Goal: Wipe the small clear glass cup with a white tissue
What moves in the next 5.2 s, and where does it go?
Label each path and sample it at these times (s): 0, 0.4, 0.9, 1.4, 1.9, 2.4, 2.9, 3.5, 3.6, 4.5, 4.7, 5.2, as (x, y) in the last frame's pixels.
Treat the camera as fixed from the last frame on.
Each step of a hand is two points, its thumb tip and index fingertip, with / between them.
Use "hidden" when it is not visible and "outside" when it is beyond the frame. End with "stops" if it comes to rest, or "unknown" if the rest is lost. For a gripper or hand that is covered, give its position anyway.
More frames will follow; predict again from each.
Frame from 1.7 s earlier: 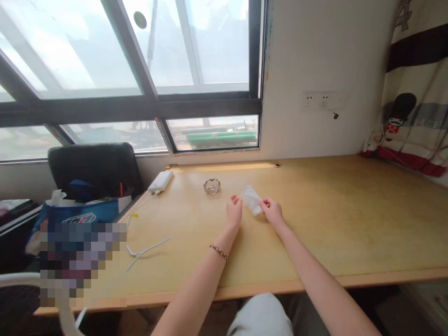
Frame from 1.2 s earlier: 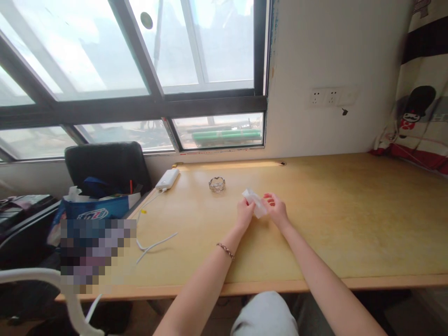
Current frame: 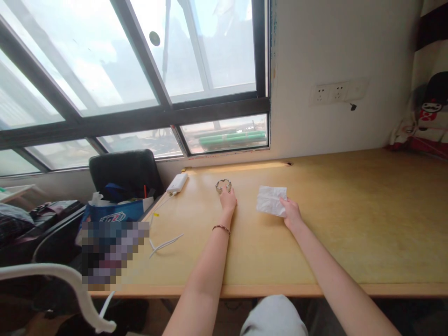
small clear glass cup: (223, 187) (235, 184) (275, 191) (270, 194) (265, 192) (267, 199) (270, 199) (276, 199) (276, 198) (275, 196) (272, 195) (270, 201)
white tissue: (272, 201) (273, 199) (279, 191) (278, 196) (275, 195) (276, 197) (277, 204) (280, 205) (280, 204) (281, 204) (278, 205) (276, 204)
left hand: (234, 189)/(228, 184) (240, 191)/(238, 189) (276, 206)/(277, 199) (270, 199)/(268, 198) (269, 199)/(266, 197) (274, 207)/(271, 206) (276, 208)/(272, 201) (281, 212)/(276, 198) (281, 211)/(278, 198) (280, 207)/(279, 200) (277, 205)/(275, 198) (269, 197)/(273, 202)
right hand: (279, 198)/(279, 197) (283, 195)/(279, 194) (280, 195)/(281, 188) (280, 194)/(275, 193) (279, 195)/(278, 191) (279, 197)/(278, 192) (277, 199)/(275, 199) (281, 198)/(280, 203) stops

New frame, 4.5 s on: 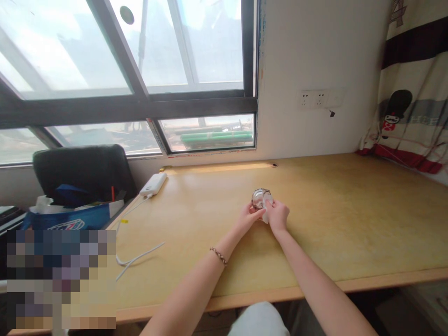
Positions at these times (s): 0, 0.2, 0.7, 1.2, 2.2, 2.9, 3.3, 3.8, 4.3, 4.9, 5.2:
small clear glass cup: (261, 199) (258, 198) (256, 204) (256, 201) (255, 203) (254, 211) (255, 207) (254, 204) (254, 205) (258, 211) (259, 204)
white tissue: (266, 206) (263, 208) (261, 207) (261, 207) (262, 200) (257, 196) (262, 197) (262, 200) (259, 202) (260, 195) (264, 197)
left hand: (266, 211)/(264, 202) (263, 208)/(261, 200) (254, 200)/(259, 205) (258, 205)/(260, 205) (256, 206)/(259, 202) (251, 200)/(258, 206) (253, 201)/(257, 203) (259, 208)/(255, 200) (260, 208)/(255, 203) (260, 207)/(259, 207) (261, 210)/(256, 205)
right hand: (267, 200)/(266, 205) (265, 200)/(264, 207) (265, 201)/(263, 206) (264, 201)/(263, 207) (266, 197)/(262, 198) (263, 202)/(260, 195) (266, 197)/(263, 204) (265, 201)/(262, 199) (263, 201)/(260, 202) (268, 200)/(265, 196) (267, 198)/(264, 198)

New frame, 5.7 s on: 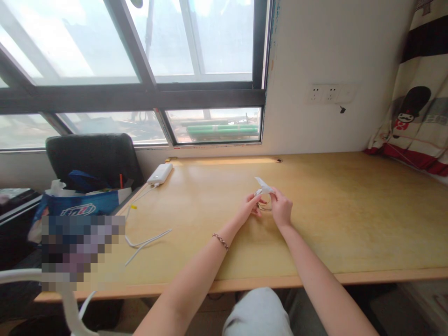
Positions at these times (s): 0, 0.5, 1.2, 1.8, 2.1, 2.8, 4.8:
small clear glass cup: (264, 200) (254, 192) (253, 192) (256, 195) (256, 195) (255, 191) (260, 195)
white tissue: (263, 187) (266, 191) (262, 190) (264, 189) (264, 188) (256, 198) (254, 197)
left hand: (260, 196)/(263, 197) (255, 194)/(255, 193) (254, 193)/(254, 188) (249, 189)/(256, 195) (252, 191)/(257, 194) (251, 190)/(254, 189) (257, 194)/(258, 194)
right hand: (272, 192)/(269, 189) (269, 192)/(266, 202) (266, 202)/(257, 195) (260, 197)/(259, 194) (261, 197)/(258, 196) (256, 199)/(257, 191) (255, 204)/(260, 186)

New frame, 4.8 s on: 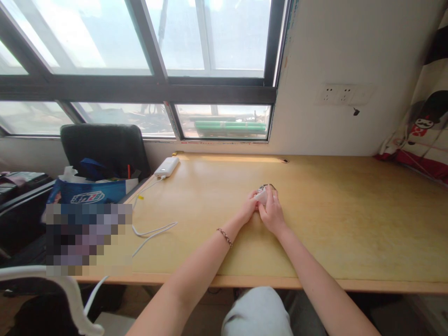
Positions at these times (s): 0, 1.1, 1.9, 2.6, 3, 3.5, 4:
small clear glass cup: (266, 194) (265, 196) (273, 186) (263, 186) (266, 195) (275, 194) (267, 204)
white tissue: (260, 196) (262, 197) (271, 192) (263, 194) (262, 201) (267, 197) hidden
right hand: (261, 203)/(267, 186) (265, 199)/(260, 197) (282, 189)/(277, 187) (275, 191)/(268, 187) (278, 189)/(265, 191) (284, 189)/(273, 188) (268, 197)/(265, 195)

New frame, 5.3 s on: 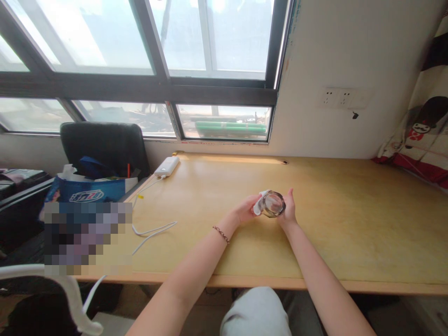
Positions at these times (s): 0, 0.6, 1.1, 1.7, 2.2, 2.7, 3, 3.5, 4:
small clear glass cup: (274, 203) (278, 202) (267, 212) (274, 205) (277, 198) (278, 199) (279, 200) (279, 194) (280, 196)
white tissue: (260, 204) (265, 199) (262, 192) (272, 195) (262, 193) (269, 192) (274, 195) (268, 199) (277, 203)
left hand: (263, 195)/(268, 200) (265, 195)/(271, 199) (265, 193)/(266, 202) (272, 200)/(278, 193) (266, 196)/(270, 204) (271, 200)/(275, 190) (273, 202)/(278, 193) (269, 201)/(274, 197) (276, 209)/(283, 201)
right hand: (291, 189)/(273, 194) (280, 193)/(279, 194) (269, 197)/(273, 206) (277, 196)/(276, 196) (284, 196)/(284, 196) (282, 194)/(280, 192) (282, 194)/(278, 190) (290, 191)/(289, 201) (288, 192)/(286, 197)

